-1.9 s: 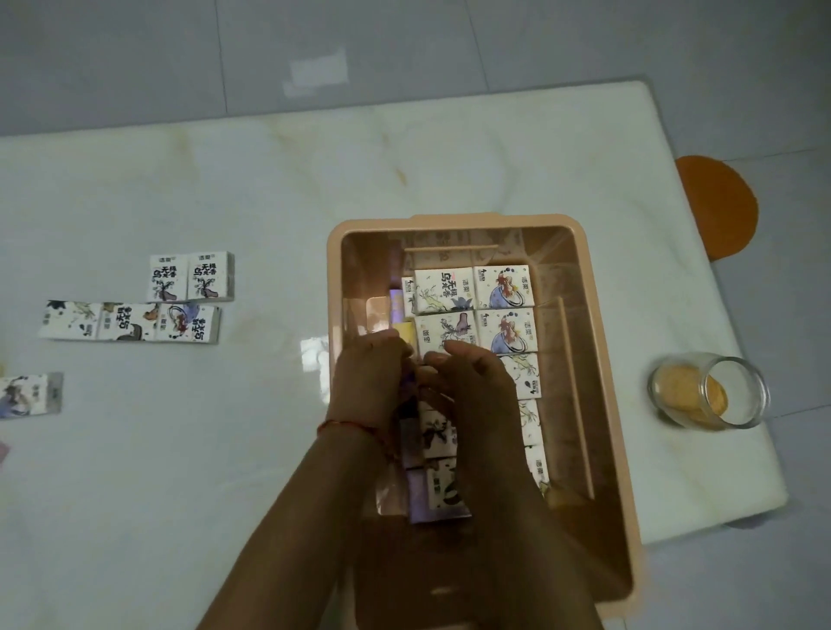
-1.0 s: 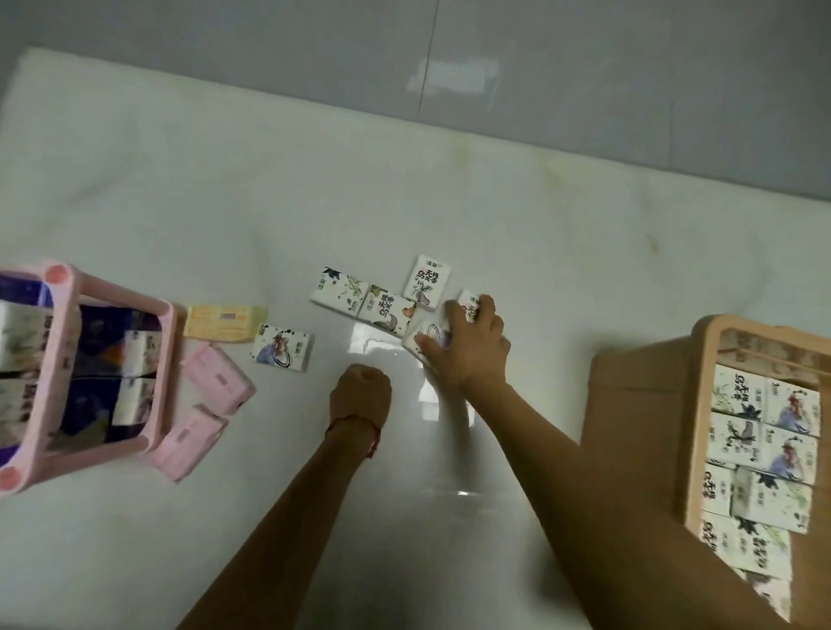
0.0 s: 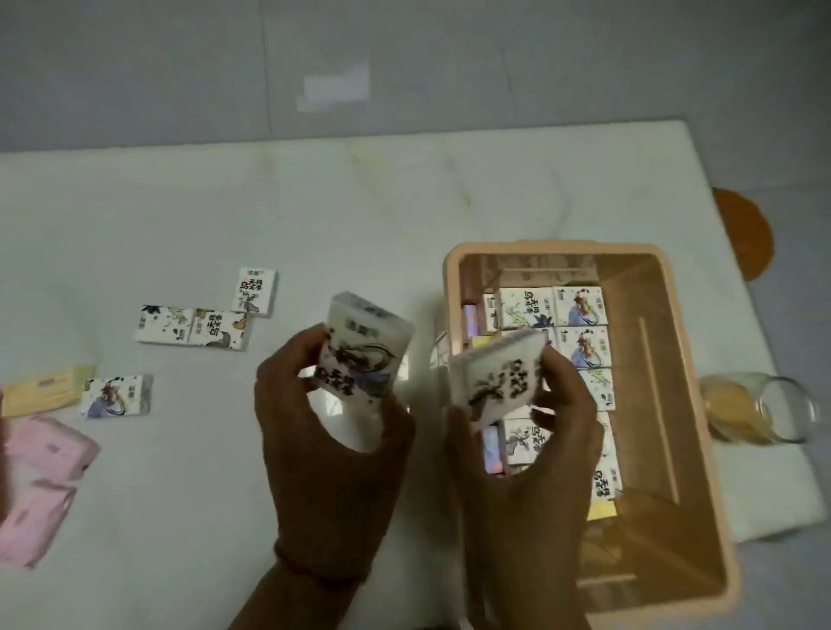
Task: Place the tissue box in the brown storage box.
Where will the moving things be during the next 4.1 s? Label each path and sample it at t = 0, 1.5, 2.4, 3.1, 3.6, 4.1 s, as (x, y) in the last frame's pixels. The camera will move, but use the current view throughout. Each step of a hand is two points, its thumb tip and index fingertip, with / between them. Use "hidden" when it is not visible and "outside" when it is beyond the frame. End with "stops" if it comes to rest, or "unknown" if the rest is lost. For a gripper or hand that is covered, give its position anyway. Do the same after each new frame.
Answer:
white tissue pack with blue figure: (362, 351) (541, 393) hidden hidden hidden (544, 393)
white tissue pack with butterfly: (500, 378) (604, 431) stops
white tissue pack with blue figure: (114, 396) (114, 396) (114, 396) (117, 386) (251, 405) (295, 393)
left hand: (400, 395)/(331, 331) (524, 350)/(518, 352) (462, 356)/(442, 355) (81, 496)/(26, 465) (126, 448)/(94, 404) (173, 347)/(180, 291)
right hand: (445, 421)/(493, 345) (565, 433)/(569, 426) (478, 392)/(478, 376) (107, 438)/(76, 388) (223, 426)/(246, 389) (266, 401)/(285, 382)

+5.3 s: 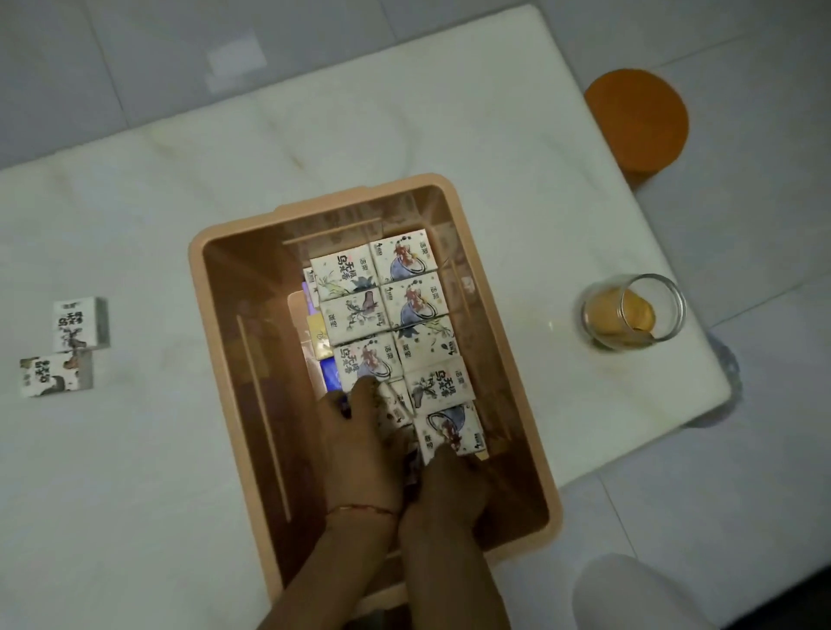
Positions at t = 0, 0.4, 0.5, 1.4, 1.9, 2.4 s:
white tissue pack with leaves: hidden (383, 409) (384, 408) (349, 418) stops
white tissue pack with brown drawing: (53, 373) (53, 373) (53, 373) (53, 373) (50, 448) (102, 492)
white tissue pack with butterfly: (78, 323) (78, 323) (78, 323) (78, 323) (92, 395) (153, 465)

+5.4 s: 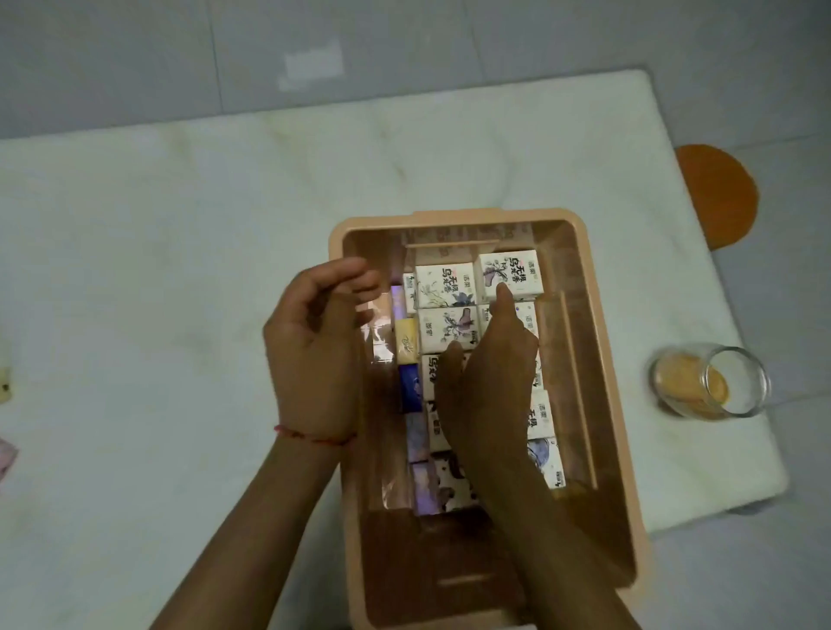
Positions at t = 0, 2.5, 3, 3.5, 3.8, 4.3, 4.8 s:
pink tissue pack: (5, 457) hidden hidden (461, 295) stops
yellow tissue pack: (4, 383) hidden hidden (522, 335) stops

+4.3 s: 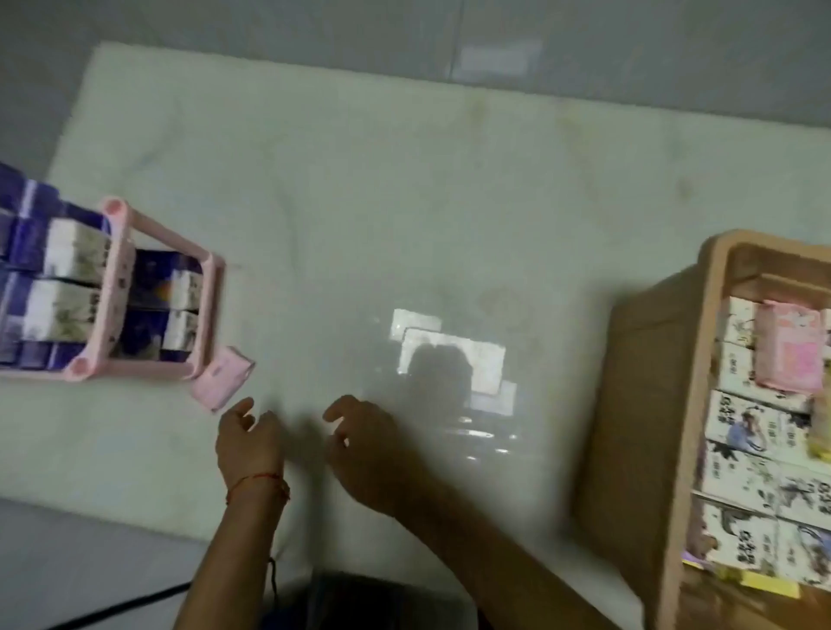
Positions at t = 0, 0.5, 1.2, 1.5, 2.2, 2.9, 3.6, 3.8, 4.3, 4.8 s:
pink tissue pack: (222, 378) (211, 374) (415, 395) (825, 489) (791, 452) (787, 431) stops
pink rack stacked with tissue packs: (93, 292) (93, 292) (93, 292) (93, 292) (93, 292) (93, 292) (93, 292) (101, 275) (128, 280) (276, 258)
left hand: (262, 416)/(247, 400) (209, 398)/(203, 378) (414, 421)/(415, 402) outside (759, 485)/(782, 459) (719, 382)/(811, 354) outside outside outside outside/(61, 210)
right hand: (329, 427)/(325, 408) (223, 390)/(260, 342) (404, 403)/(409, 379) (825, 488)/(787, 452) (788, 485)/(793, 472) outside (32, 292)/(81, 283) (39, 236)/(38, 253) (71, 224)/(78, 246) (282, 186)/(278, 223)

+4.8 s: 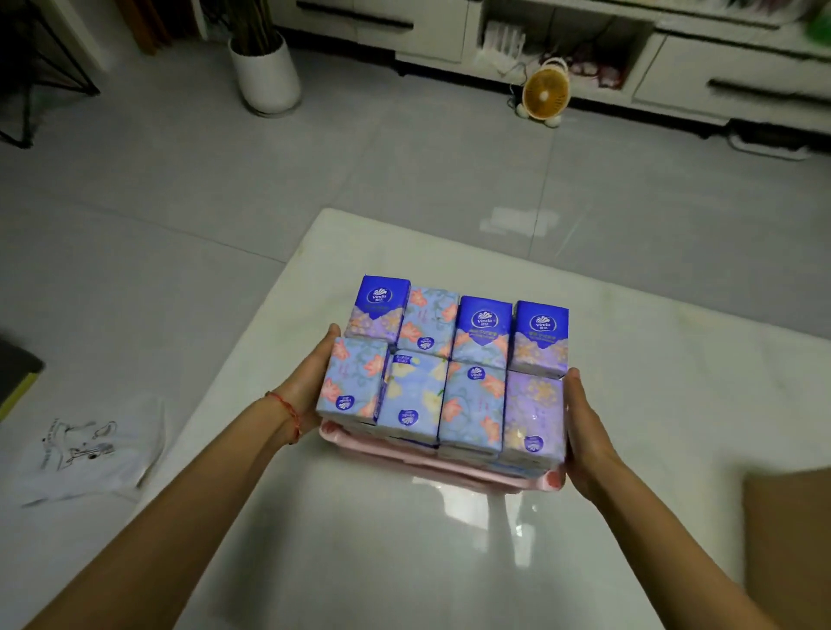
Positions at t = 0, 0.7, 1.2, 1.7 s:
brown plastic storage box: (789, 546) (789, 546) outside (753, 563)
left hand: (335, 328)/(378, 347) (504, 288)/(502, 290) outside (818, 458)/(788, 411)
right hand: (565, 364)/(525, 380) outside/(807, 430) outside outside

